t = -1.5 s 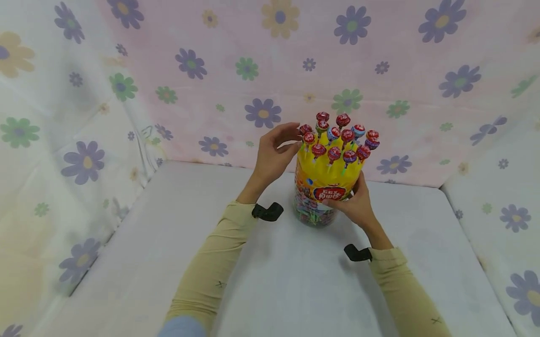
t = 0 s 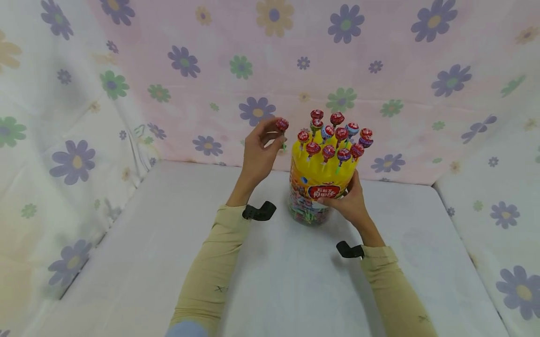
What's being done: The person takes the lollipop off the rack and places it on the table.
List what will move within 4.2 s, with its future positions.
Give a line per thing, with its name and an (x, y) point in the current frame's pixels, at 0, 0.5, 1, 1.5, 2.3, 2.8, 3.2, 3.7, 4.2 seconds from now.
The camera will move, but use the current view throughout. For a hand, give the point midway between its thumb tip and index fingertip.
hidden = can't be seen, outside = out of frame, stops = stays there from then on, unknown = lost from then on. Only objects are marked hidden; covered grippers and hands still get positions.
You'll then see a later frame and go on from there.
dark brown lollipop with green stick: (282, 126) (267, 166) (266, 188) (270, 194) stops
left hand: (277, 129) (262, 167) (261, 190) (264, 195) (262, 196) (270, 173) (285, 147) (296, 142) (297, 140)

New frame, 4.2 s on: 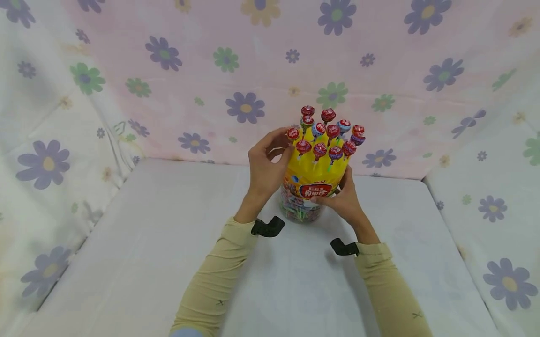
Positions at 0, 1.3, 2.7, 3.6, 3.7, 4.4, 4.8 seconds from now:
orange lollipop with yellow stick: (292, 136) (249, 162) (250, 192) (251, 195) (251, 196) hidden hidden
left hand: (287, 138) (246, 165) (245, 195) (245, 196) (244, 196) (264, 170) (289, 156)

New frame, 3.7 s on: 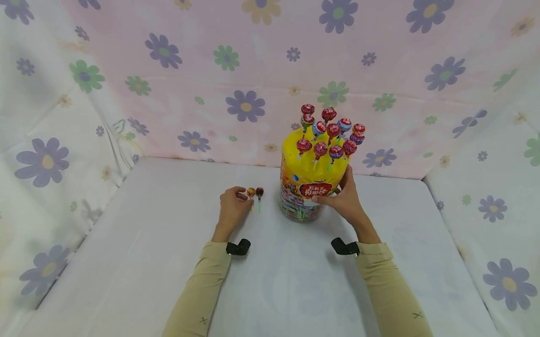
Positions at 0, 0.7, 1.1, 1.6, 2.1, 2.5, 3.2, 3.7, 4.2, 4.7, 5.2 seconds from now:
red lollipop with yellow stick: (304, 147) (304, 147) (304, 147) (304, 146) (305, 140) (285, 147) (259, 160) (248, 176) (241, 189) (242, 195) (243, 195)
left hand: (244, 195) (264, 169) (290, 155) (296, 151) (297, 142) (278, 149) (254, 162) (242, 177) (235, 191) stops

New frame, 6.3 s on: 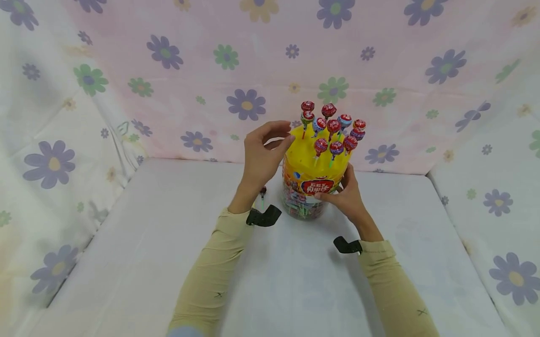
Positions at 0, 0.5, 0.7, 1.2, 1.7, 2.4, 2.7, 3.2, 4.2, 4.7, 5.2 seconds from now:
green lollipop with red stick: (307, 118) (308, 118) (310, 114) (270, 133) (238, 166) (233, 192) stops
left hand: (285, 132) (300, 121) (300, 117) (264, 136) (234, 167) (228, 194) (229, 196) (227, 195) (262, 139) (291, 114) (302, 113)

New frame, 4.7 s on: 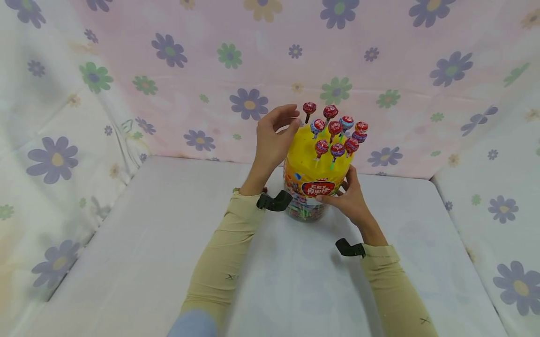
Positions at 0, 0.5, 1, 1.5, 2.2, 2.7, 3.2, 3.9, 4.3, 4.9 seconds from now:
dark red lollipop with yellow stick: (309, 110) (310, 110) (307, 104) (264, 126) (230, 167) (226, 186) (225, 193) stops
left hand: (293, 115) (304, 114) (300, 108) (259, 131) (225, 169) (221, 187) (219, 193) (222, 194) (221, 194) (240, 179)

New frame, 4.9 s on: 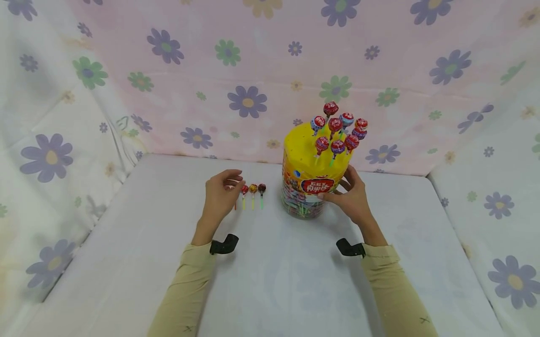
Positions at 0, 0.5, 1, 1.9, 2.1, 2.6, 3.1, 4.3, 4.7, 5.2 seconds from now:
pink-red wrapped lollipop: (321, 145) (321, 145) (321, 147) (323, 145) (325, 141) (282, 150) (236, 159) (219, 192) (219, 192) hidden
left hand: (238, 178) (281, 159) (313, 153) (316, 148) (317, 145) (277, 151) (231, 162) (212, 192) (211, 192) (231, 174)

